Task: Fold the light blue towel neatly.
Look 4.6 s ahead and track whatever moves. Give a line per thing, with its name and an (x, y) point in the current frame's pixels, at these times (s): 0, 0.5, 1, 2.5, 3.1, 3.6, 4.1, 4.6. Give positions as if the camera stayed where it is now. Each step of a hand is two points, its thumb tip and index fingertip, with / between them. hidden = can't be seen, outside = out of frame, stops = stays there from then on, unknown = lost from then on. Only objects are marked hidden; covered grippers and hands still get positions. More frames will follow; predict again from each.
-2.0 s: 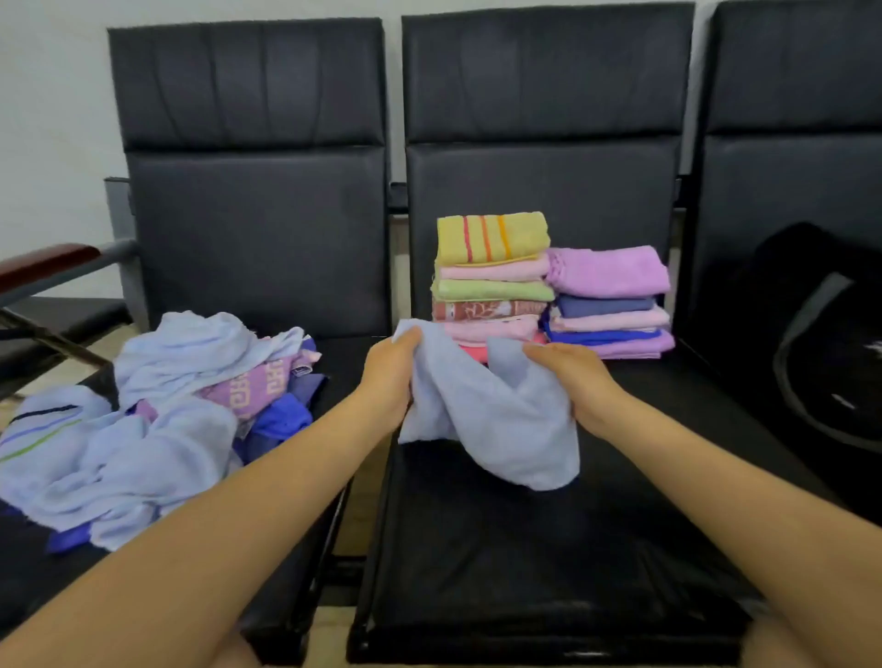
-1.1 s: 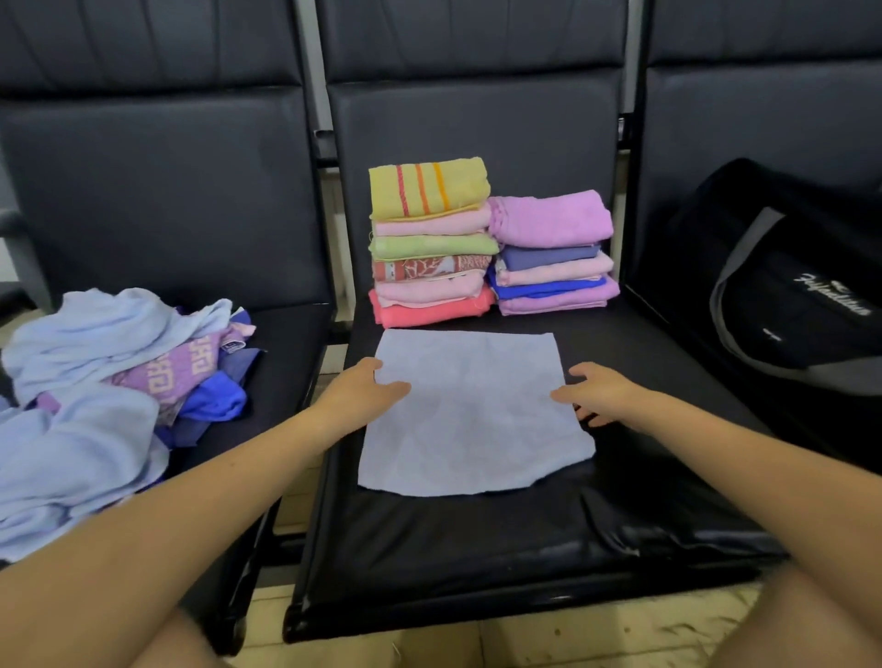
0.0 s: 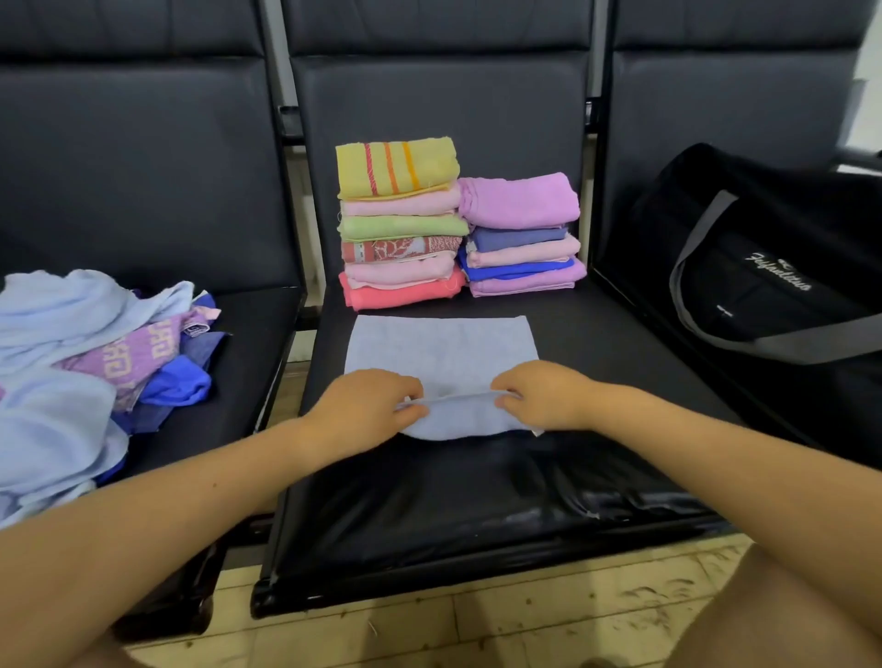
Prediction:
plain light blue towel: (444, 375) (447, 386) (450, 379) (423, 379) (431, 385) (434, 384) (449, 341) (439, 353)
left hand: (425, 398)/(417, 399) (364, 363)/(350, 389) (376, 325)/(377, 328) (364, 363)/(367, 350) (389, 366)/(398, 387) (405, 370)/(395, 383) (417, 323)/(418, 333) (423, 332)/(429, 328)
right hand: (498, 397)/(519, 408) (522, 366)/(522, 375) (526, 345)/(539, 357) (466, 373)/(491, 378) (425, 347)/(426, 363) (439, 373)/(439, 378) (465, 319)/(465, 316) (444, 323)/(437, 332)

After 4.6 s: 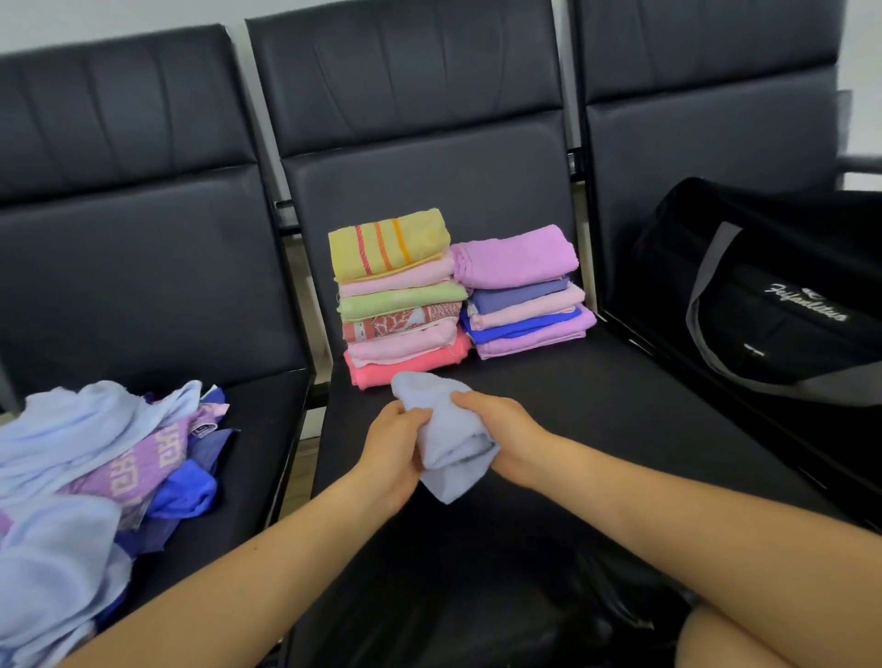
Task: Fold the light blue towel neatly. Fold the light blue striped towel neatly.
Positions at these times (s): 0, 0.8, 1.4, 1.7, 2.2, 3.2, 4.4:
plain light blue towel: (446, 434) (459, 407) (497, 276) (511, 221) (504, 244) stops
light blue striped towel: (58, 572) (58, 572) hidden hidden hidden outside (275, 306)
left hand: (428, 412)/(435, 406) (425, 373)/(434, 371) (452, 269)/(447, 234) (477, 229)/(480, 216) (404, 317)/(409, 297) outside (210, 259)/(235, 257)
right hand: (450, 399)/(444, 408) (468, 385)/(459, 366) (521, 307)/(519, 297) (544, 216)/(542, 220) (468, 278)/(459, 275) outside/(58, 542) (378, 218)/(358, 237)

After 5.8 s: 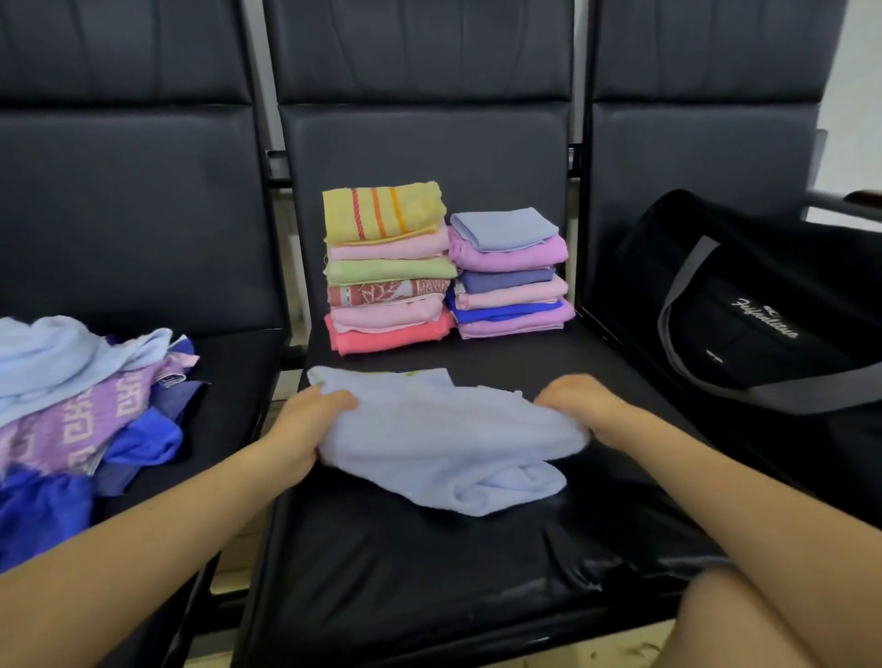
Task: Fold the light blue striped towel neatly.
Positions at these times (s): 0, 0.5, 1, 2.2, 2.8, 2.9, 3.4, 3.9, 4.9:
light blue striped towel: (448, 438) (454, 464) (440, 467) (440, 424) (447, 430) (449, 428) (438, 415) (435, 406) (443, 426)
left hand: (363, 398)/(358, 387) (404, 415)/(384, 436) (351, 361)/(383, 371) (371, 326)/(365, 318) (392, 398)/(392, 390) (415, 414)/(397, 433) (433, 512)/(425, 464) (439, 452)/(437, 465) (481, 474)/(450, 457)
right hand: (540, 407)/(540, 418) (527, 387)/(524, 400) (440, 409)/(467, 431) (494, 335)/(486, 322) (523, 383)/(533, 362) (521, 379)/(522, 370) (522, 494)/(517, 461) (497, 504)/(490, 454) (533, 410)/(542, 435)

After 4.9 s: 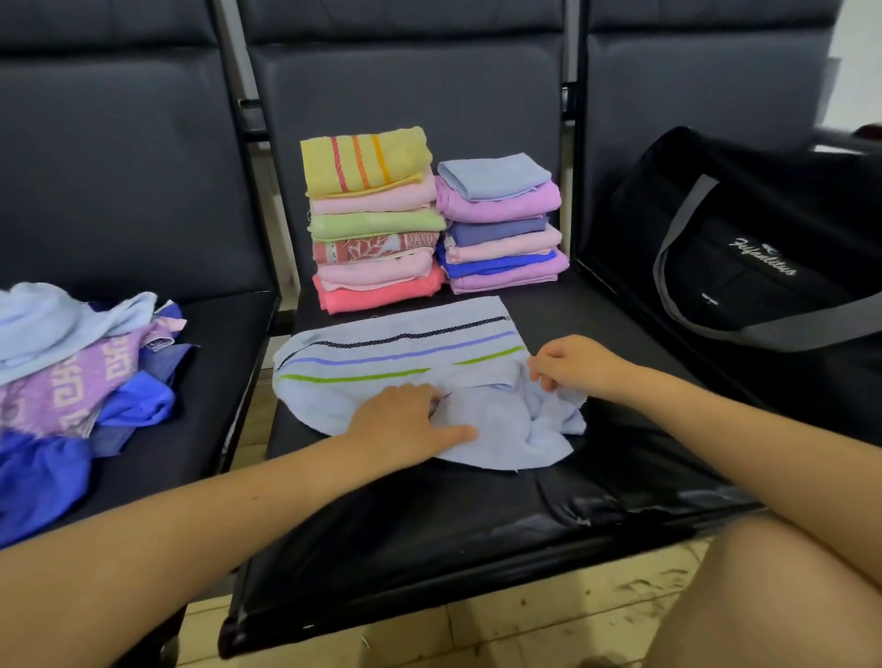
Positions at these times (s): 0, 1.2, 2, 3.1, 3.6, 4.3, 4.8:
light blue striped towel: (434, 379) (452, 398) (434, 418) (433, 397) (430, 382) (434, 393) (420, 241)
left hand: (472, 422)/(442, 409) (324, 333)/(337, 350) (347, 363)/(337, 398) (311, 371)/(306, 370) (278, 308)/(288, 314) (315, 336)/(281, 335) (275, 186)/(298, 192)
right hand: (525, 360)/(534, 384) (574, 339)/(579, 331) (500, 491)/(482, 442) (517, 376)/(555, 378) (499, 306)/(502, 315) (493, 319)/(505, 307) (521, 141)/(525, 167)

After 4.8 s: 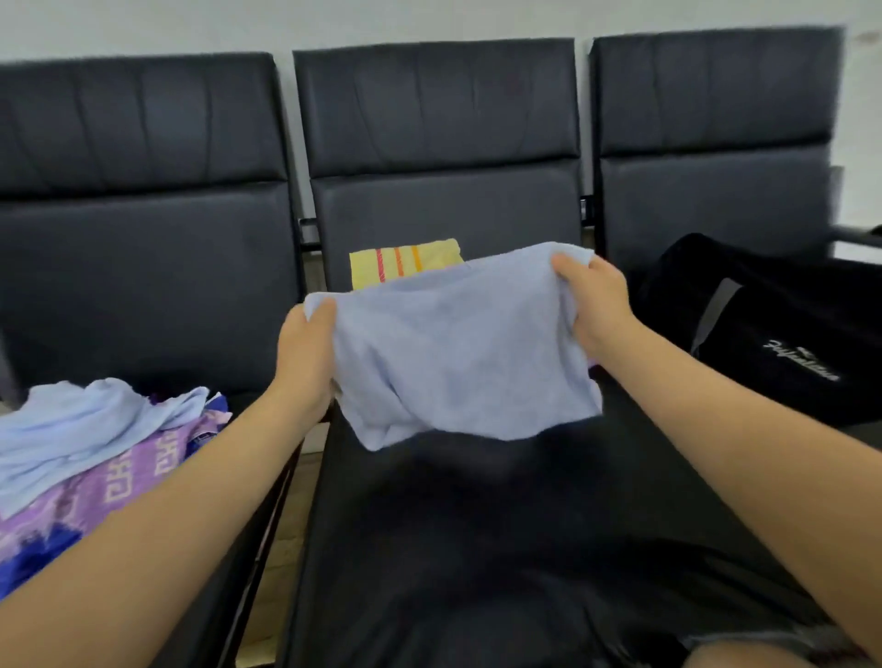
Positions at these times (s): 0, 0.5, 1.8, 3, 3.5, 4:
light blue striped towel: (458, 348) (417, 403) (474, 530) (465, 511) (475, 521) (471, 499)
left hand: (331, 304)/(350, 309) (278, 206)/(285, 210) (361, 415)/(362, 395) (340, 567)/(362, 537) (397, 628)/(399, 614) (380, 519)/(359, 513)
right hand: (549, 262)/(553, 279) (558, 203)/(554, 205) (511, 411)/(514, 386) (444, 619)/(427, 574) (458, 639)/(461, 622) (575, 494)/(588, 516)

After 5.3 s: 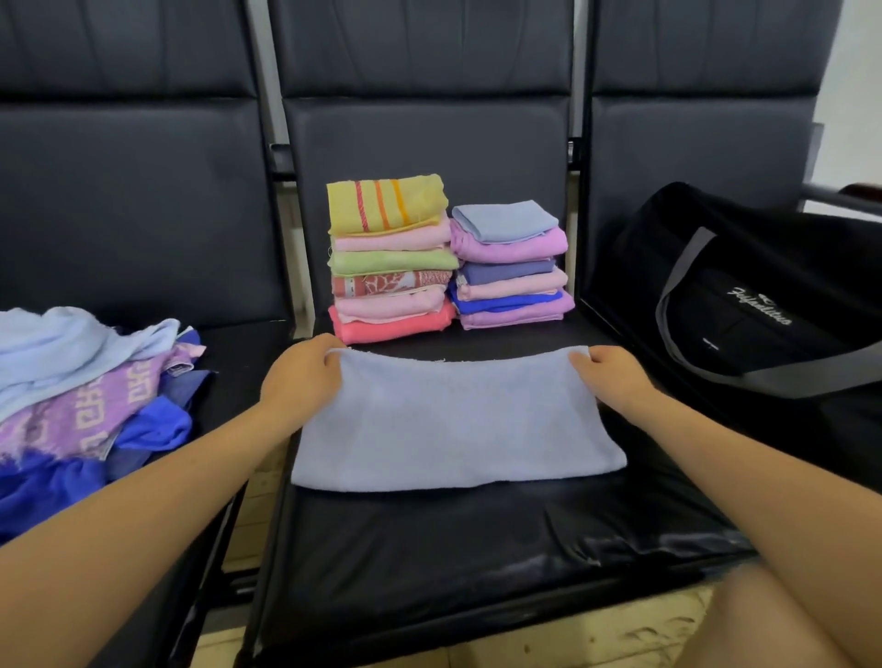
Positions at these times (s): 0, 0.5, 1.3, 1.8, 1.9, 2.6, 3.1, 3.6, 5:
light blue striped towel: (458, 420) (464, 430) (399, 431) (404, 430) (414, 429) (417, 428) (423, 425) (418, 424) (514, 165)
left hand: (327, 348)/(344, 348) (379, 413)/(382, 386) (350, 411)/(346, 375) (348, 399)/(335, 365) (357, 400)/(345, 367) (357, 382)/(366, 406) (395, 392)/(376, 408) (384, 399)/(383, 402) (476, 168)/(461, 134)
right hand: (576, 355)/(587, 376) (537, 407)/(564, 396) (439, 390)/(436, 394) (452, 420)/(459, 422) (466, 416)/(470, 414) (410, 407)/(406, 418) (447, 401)/(453, 393) (404, 405)/(412, 410) (552, 160)/(584, 127)

